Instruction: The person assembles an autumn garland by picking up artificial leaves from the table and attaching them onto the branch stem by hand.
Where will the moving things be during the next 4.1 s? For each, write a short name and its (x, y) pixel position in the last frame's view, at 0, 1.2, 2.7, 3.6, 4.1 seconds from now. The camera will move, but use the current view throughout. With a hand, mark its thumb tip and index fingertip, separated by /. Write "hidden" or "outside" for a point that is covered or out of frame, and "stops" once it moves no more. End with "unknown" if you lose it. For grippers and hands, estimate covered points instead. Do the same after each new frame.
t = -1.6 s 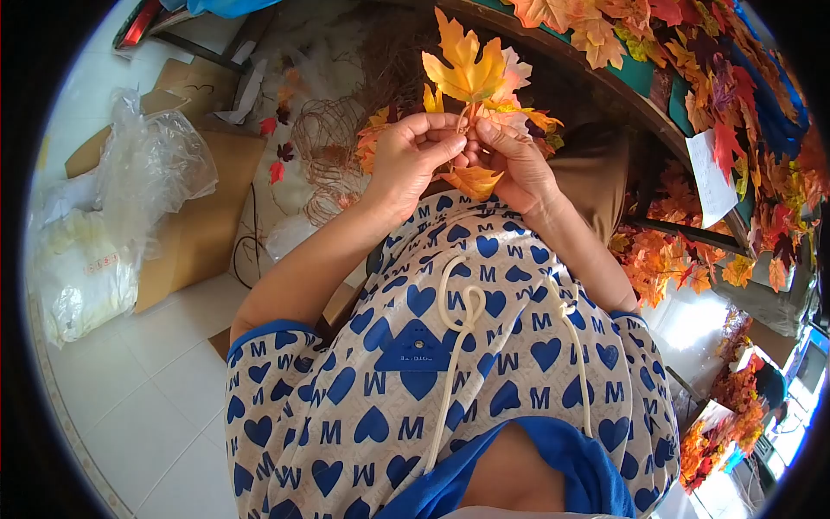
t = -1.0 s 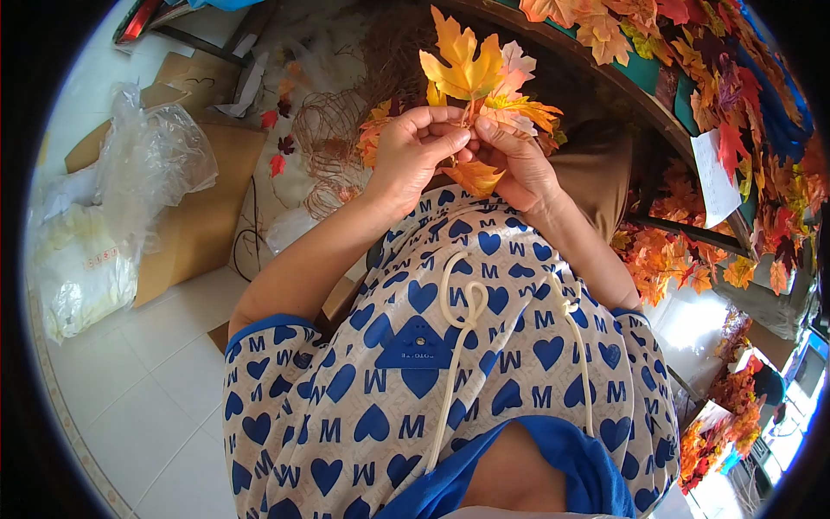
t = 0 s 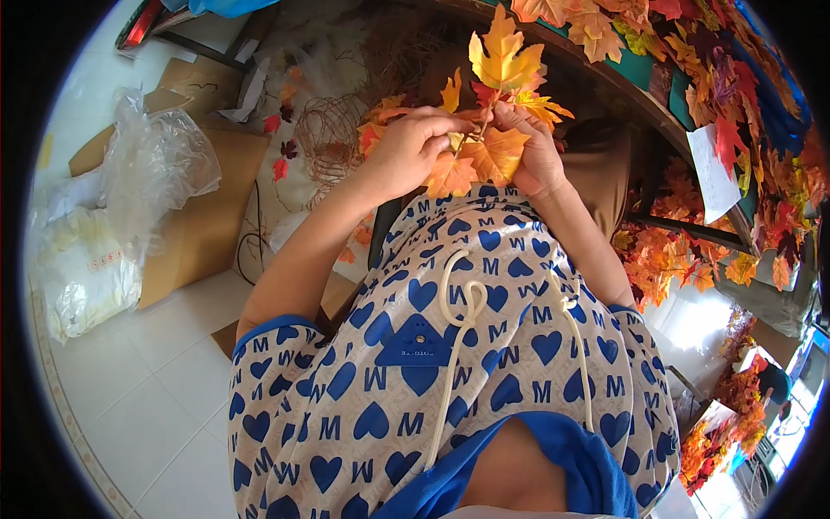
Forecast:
garland branch with autumn leaves: (473, 119) (457, 132) (486, 146) (516, 144) (514, 135)
yellow-orange leaf sprig: (499, 104) (487, 109) (470, 103) hidden outside
left hand: (449, 139)/(463, 131) (461, 142)/(461, 135) (485, 173)/(489, 170) (483, 202)/(485, 200) (472, 166)/(471, 161)
right hand: (508, 103)/(496, 105) (467, 133)/(470, 114) (502, 100)/(505, 99) unknown

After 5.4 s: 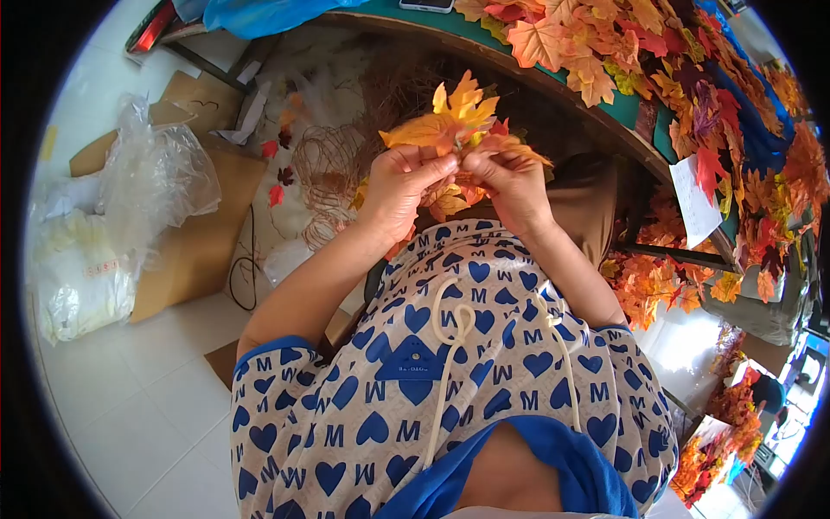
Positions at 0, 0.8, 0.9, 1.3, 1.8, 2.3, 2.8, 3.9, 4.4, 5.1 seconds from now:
garland branch with autumn leaves: (456, 156) (450, 160) (451, 161) (453, 160) (450, 163) (450, 163) (457, 164) (457, 169) (472, 159) (474, 158)
orange two-leaf sprig: (460, 136) (470, 138) (471, 139) (478, 134) (470, 141) (467, 142) (474, 136) (466, 158) (509, 142) (569, 126)
left hand: (448, 159)/(447, 146) (458, 166)/(460, 160) unknown
right hand: (474, 157)/(472, 150) (485, 150)/(479, 146) (483, 153)/(478, 147) (490, 149)/(489, 140) (486, 150)/(480, 144) (483, 153)/(483, 144) (475, 156)/(483, 144) (454, 175)/(451, 162) (484, 147)/(467, 149) (562, 128)/(547, 121)

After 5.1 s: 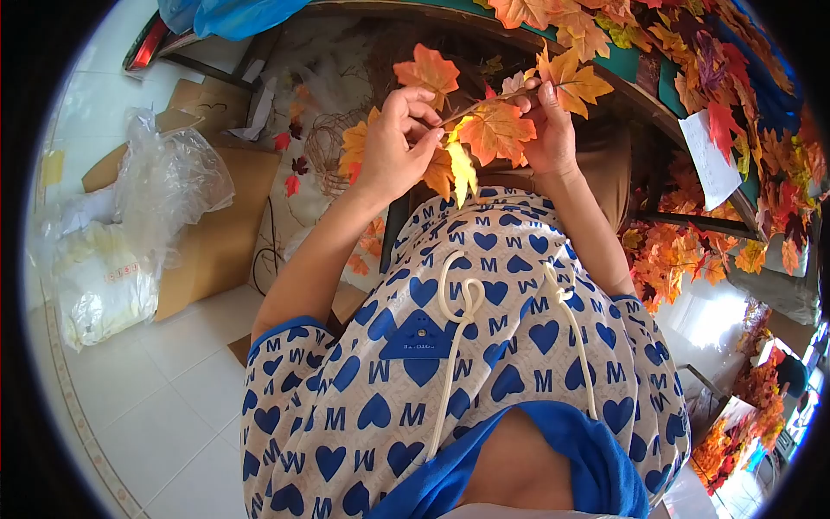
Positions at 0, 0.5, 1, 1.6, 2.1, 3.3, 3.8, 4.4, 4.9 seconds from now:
garland branch with autumn leaves: (464, 122) (462, 122) (461, 121) (462, 131) (466, 153) (476, 155) (468, 139) (440, 140) (434, 138)
red and purple leaf sprig: (717, 106) (717, 106) (717, 106) (717, 106) (717, 106) (719, 92) (759, 73) (588, 42) (474, 89)
orange two-leaf sprig: (560, 80) (537, 77) (535, 75) (514, 41) (459, 80) (467, 86) (463, 73) (432, 71) (427, 64)
left hand: (440, 134)/(433, 97) (434, 139)/(440, 122) (439, 130)/(439, 115) (447, 126)/(446, 129) (476, 170)/(467, 182) (471, 169)/(473, 172) (457, 150)/(455, 155) (438, 134)/(447, 133) (443, 127)/(441, 123)
right hand: (554, 83)/(537, 78) (534, 92)/(517, 75) (502, 109)/(498, 73) (461, 129)/(458, 123) (481, 175)/(480, 172) (714, 86)/(724, 100) (748, 82)/(752, 84) (568, 65)/(572, 49) (472, 120)/(476, 104)

